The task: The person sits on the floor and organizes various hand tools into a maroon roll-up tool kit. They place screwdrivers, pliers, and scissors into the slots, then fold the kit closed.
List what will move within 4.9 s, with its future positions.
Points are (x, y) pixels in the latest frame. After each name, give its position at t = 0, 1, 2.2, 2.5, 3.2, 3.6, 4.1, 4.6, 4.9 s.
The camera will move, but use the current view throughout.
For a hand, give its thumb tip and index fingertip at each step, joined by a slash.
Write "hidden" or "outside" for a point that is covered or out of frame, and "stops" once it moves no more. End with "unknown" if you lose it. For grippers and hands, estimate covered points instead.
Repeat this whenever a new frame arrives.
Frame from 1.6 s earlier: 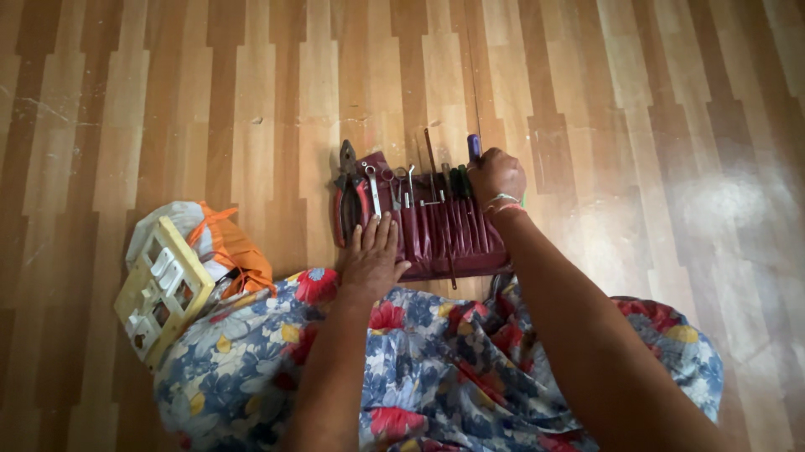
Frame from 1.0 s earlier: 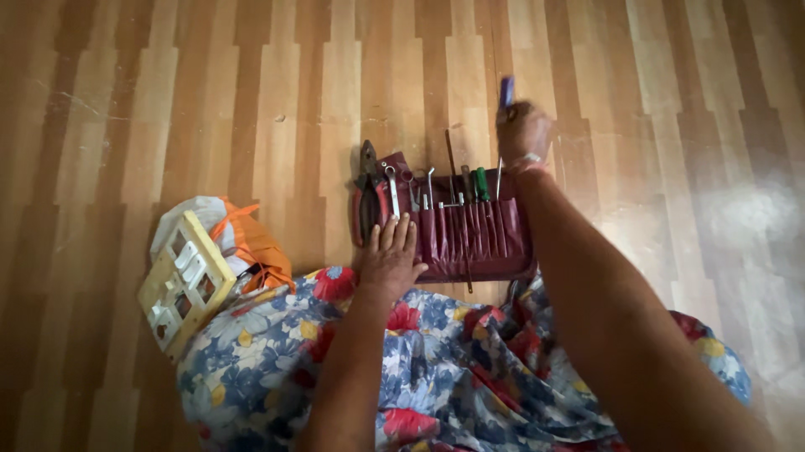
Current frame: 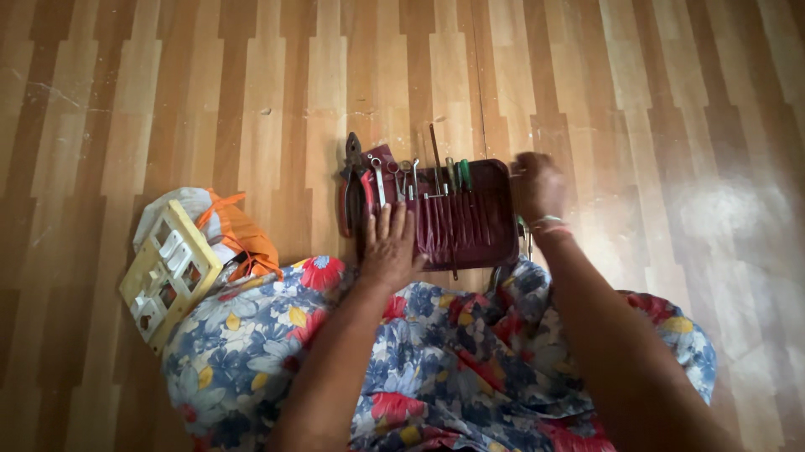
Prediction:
blue-handled screwdriver: (530, 208) (520, 190) stops
bright green screwdriver: (467, 186) (467, 181) (511, 194) stops
dark green screwdriver: (458, 177) hidden (528, 177) (523, 180) stops
dark-handled yellowish screwdriver: (452, 180) (452, 180) (452, 180) (452, 180) (429, 150) (506, 113) hidden hidden hidden
right hand: (511, 163)/(515, 162) (452, 162)/(455, 151) (521, 168)/(530, 155) (518, 179)/(525, 163) (443, 163)/(456, 169) (514, 129)/(515, 136) (504, 171)/(514, 170) (436, 180)/(452, 180) (434, 177)/(446, 171)

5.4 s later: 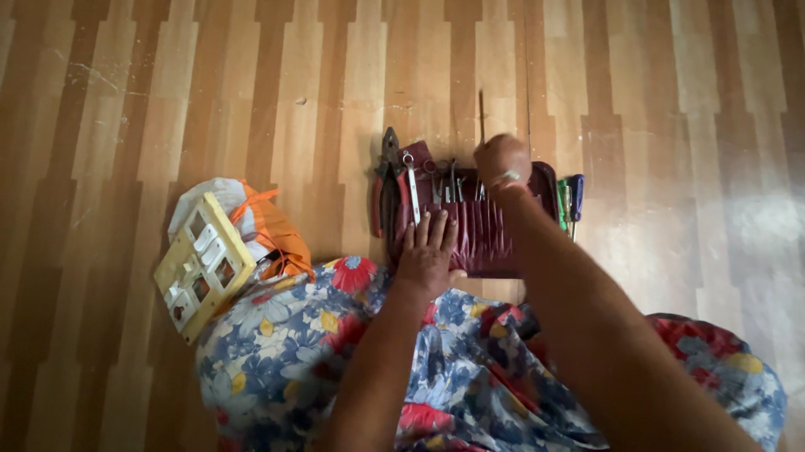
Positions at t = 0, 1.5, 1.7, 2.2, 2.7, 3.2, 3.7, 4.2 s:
thin hacksaw blade: (483, 166) (553, 206) stops
slim metal T-shaped tool: hidden (484, 191) (483, 183) (584, 115) (565, 243) stops
bent steel socket wrench: (453, 181) (453, 181) (453, 181) (453, 181) (453, 181) (453, 181) (454, 169) (451, 162)
right hand: (482, 146)/(491, 160) (478, 197)/(497, 194) (480, 183)/(496, 193) (588, 99)/(582, 104) (560, 209)/(566, 210) (458, 193)/(474, 182) (450, 183)/(467, 172) (437, 165)/(458, 167)

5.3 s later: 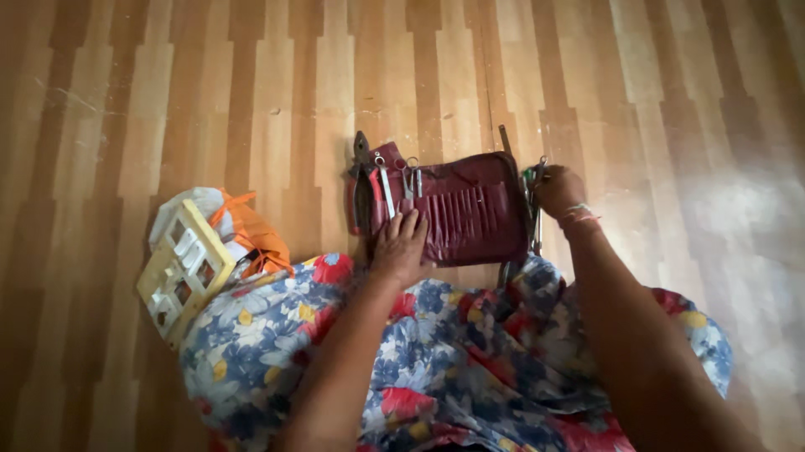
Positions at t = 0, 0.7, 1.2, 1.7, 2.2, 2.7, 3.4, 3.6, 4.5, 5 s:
bent steel socket wrench: (538, 186) (535, 207) stops
small steel socket tool: (419, 183) (425, 178) (423, 167) (491, 126) (536, 214) hidden hidden hidden hidden hidden
silver ring spanner: (386, 188) (386, 188) (386, 188) (397, 185) (416, 186) (532, 158) (536, 198) (535, 197) (528, 187) (528, 187)
steel scissors: (409, 186) (409, 186) (409, 186) (409, 186) (409, 186) (409, 186) (424, 147) (415, 118) (360, 197) (360, 197)
red and black pliers: (361, 177) (361, 177) (361, 177) (361, 177) (361, 177) (361, 177) (361, 177) (361, 177) (372, 169) (360, 151)
left hand: (432, 265)/(423, 216) (420, 247)/(404, 223) (417, 243)/(409, 208) (415, 252)/(407, 224) (432, 226)/(426, 206) (493, 223)/(483, 207) (416, 171)/(407, 172) (403, 147)/(393, 152) (391, 184)/(373, 186) (372, 154)/(365, 172)
right hand: (532, 183)/(540, 180) (424, 186)/(438, 172) (417, 179)/(438, 166) (489, 123)/(489, 110) (533, 194)/(541, 191) (533, 186)/(530, 184) (540, 197)/(547, 205) (527, 187)/(540, 184) (504, 208)/(527, 187) (505, 212)/(523, 181)

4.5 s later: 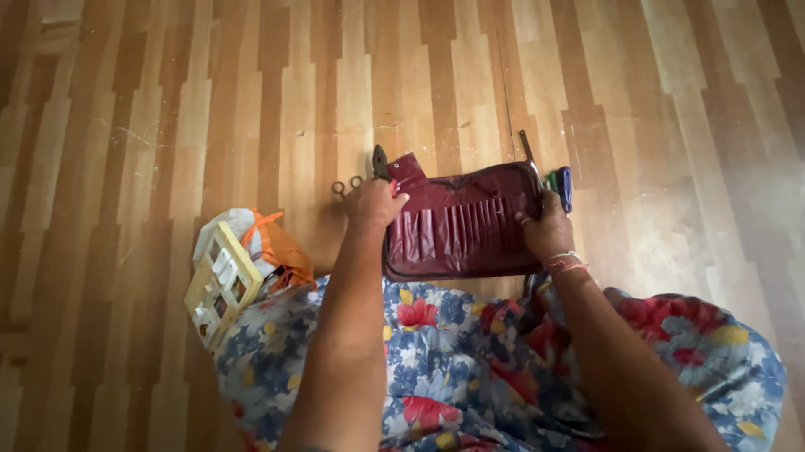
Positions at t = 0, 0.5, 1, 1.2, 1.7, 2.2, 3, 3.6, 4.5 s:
maroon electrician tool case: (463, 223) (462, 231) (473, 222) (472, 223) (451, 231) (447, 222) (460, 221) stops
red and black pliers: (382, 182) (368, 166) (353, 181) stops
left hand: (402, 196)/(385, 198) (378, 168)/(373, 187) (367, 192)/(350, 193) (398, 204)/(376, 196) (403, 224)/(389, 231) (408, 232)/(400, 222) (458, 286)/(443, 220) (462, 256)/(445, 208) (471, 262)/(465, 218)
right hand: (519, 214)/(543, 190) (519, 218)/(538, 185) (536, 216)/(557, 191) (522, 225)/(559, 192) (485, 244)/(536, 201) (479, 228)/(515, 190) (480, 231)/(489, 235) (471, 229)/(485, 235) (477, 231)/(489, 240)

